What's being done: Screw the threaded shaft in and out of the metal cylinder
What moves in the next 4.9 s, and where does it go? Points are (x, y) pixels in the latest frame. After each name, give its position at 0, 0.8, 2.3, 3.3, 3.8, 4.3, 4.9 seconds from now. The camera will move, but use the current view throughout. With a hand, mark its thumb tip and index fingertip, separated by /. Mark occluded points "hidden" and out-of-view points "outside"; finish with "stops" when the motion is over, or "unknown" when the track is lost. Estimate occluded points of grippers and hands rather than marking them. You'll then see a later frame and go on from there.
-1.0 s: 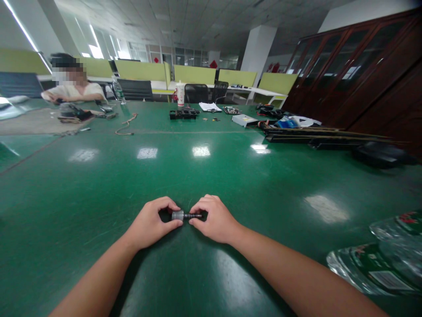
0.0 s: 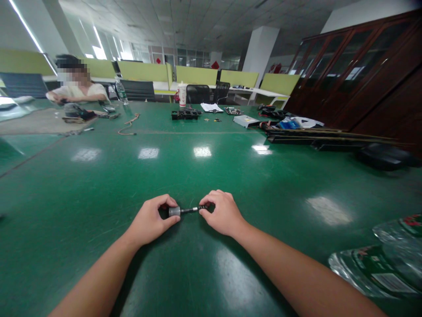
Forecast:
black coiled threaded shaft: (204, 207) (195, 215) (196, 216) (197, 212) (204, 206) (195, 214) (194, 215)
right hand: (202, 211)/(200, 209) (191, 221)/(189, 216) (192, 223)/(191, 218) (195, 217)/(194, 214) (200, 209)/(199, 206) (193, 219)/(190, 214) (191, 220)/(188, 216)

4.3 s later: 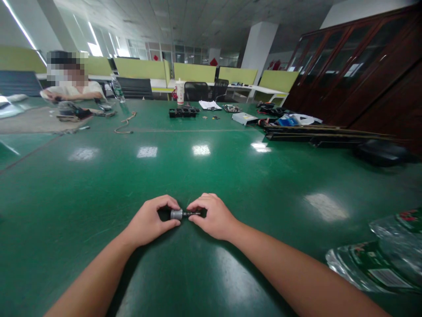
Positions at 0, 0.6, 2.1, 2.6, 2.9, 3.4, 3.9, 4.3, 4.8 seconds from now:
black coiled threaded shaft: (193, 213) (192, 213) (193, 215) (193, 214) (195, 212) (201, 207) (193, 214) stops
left hand: (178, 221)/(177, 215) (180, 220)/(179, 214) (180, 220)/(178, 215) (177, 217)/(175, 214) (176, 216)/(174, 213) (174, 212)/(173, 209) (182, 216)/(182, 217) (181, 221)/(181, 214) (182, 220)/(180, 215)
right hand: (190, 218)/(188, 212) (189, 219)/(186, 215) (189, 221)/(189, 218) (191, 219)/(191, 216) (194, 217)/(194, 214) (198, 211)/(197, 208) (189, 220)/(188, 216) stops

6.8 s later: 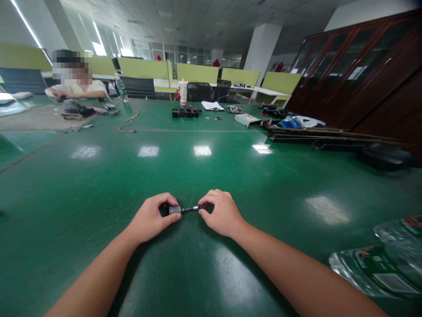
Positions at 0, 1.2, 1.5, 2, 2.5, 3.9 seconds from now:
black coiled threaded shaft: (204, 206) (196, 214) stops
left hand: (179, 214)/(177, 212) (184, 221)/(182, 215) stops
right hand: (201, 210)/(199, 208) (190, 221)/(188, 216) (192, 221)/(189, 217) (194, 220)/(191, 217) (193, 221)/(193, 217) (192, 220)/(190, 215)

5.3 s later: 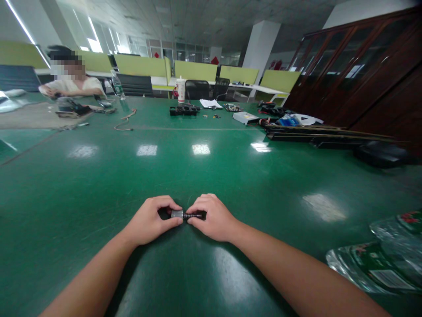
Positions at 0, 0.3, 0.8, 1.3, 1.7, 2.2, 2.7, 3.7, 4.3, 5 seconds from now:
silver metal cylinder with stem: (177, 214) (177, 214) (176, 213) (172, 210) (171, 209) (178, 213) (178, 214) (177, 214) (176, 213) (171, 207)
black coiled threaded shaft: (193, 215) (193, 215) (193, 215) (199, 208) (201, 206) (194, 213) (194, 214) (194, 215) (193, 214) (203, 204)
left hand: (182, 219)/(182, 215) (182, 219)/(182, 215) (181, 218)/(181, 214) (178, 214)/(176, 211) (176, 213)/(174, 209) (181, 218)/(182, 211) (181, 221)/(182, 212) (181, 221)/(181, 214) (180, 219)/(181, 212) (175, 211)/(174, 206)
right hand: (189, 221)/(187, 217) (190, 220)/(187, 218) (190, 220)/(189, 217) (199, 212)/(197, 209) (198, 210)/(196, 208) (189, 218)/(187, 214) (188, 220)/(185, 214) (191, 220)/(188, 217) (193, 218)/(191, 215) (201, 207)/(199, 205)

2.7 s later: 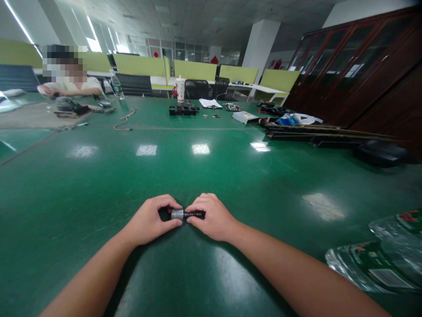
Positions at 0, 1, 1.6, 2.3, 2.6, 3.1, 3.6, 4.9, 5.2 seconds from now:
silver metal cylinder with stem: (177, 214) (177, 214) (176, 213) (171, 207) (171, 206) (178, 214) stops
black coiled threaded shaft: (194, 214) (193, 215) (193, 213) (203, 204) (202, 203) (193, 214) stops
left hand: (181, 221)/(182, 212) (181, 221)/(181, 214) (180, 219)/(180, 212) (175, 211)/(174, 206) (175, 211)/(174, 205) (181, 217)/(183, 215) (178, 220)/(181, 212) stops
right hand: (187, 220)/(185, 214) (191, 219)/(187, 217) (193, 218)/(190, 215) (200, 207)/(198, 205) (200, 208)/(197, 204) (188, 221)/(184, 210) (188, 219)/(184, 209) (187, 218)/(184, 213) (190, 217)/(183, 214)

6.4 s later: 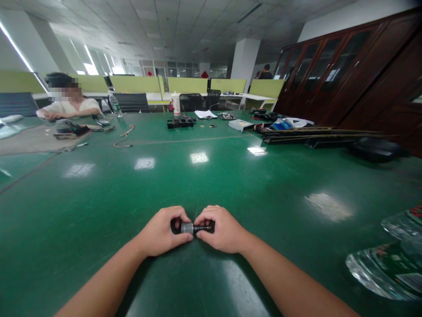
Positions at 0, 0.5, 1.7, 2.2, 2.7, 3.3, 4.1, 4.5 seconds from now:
black coiled threaded shaft: (204, 228) (203, 228) (204, 227) (218, 222) (206, 226) (206, 229) (207, 229) (214, 226)
right hand: (199, 234)/(195, 230) (199, 233)/(195, 229) (201, 234)/(200, 229) (216, 227)/(215, 224) (198, 235)/(196, 227) (200, 236)/(198, 231) (206, 236)/(203, 233) (213, 231)/(210, 228)

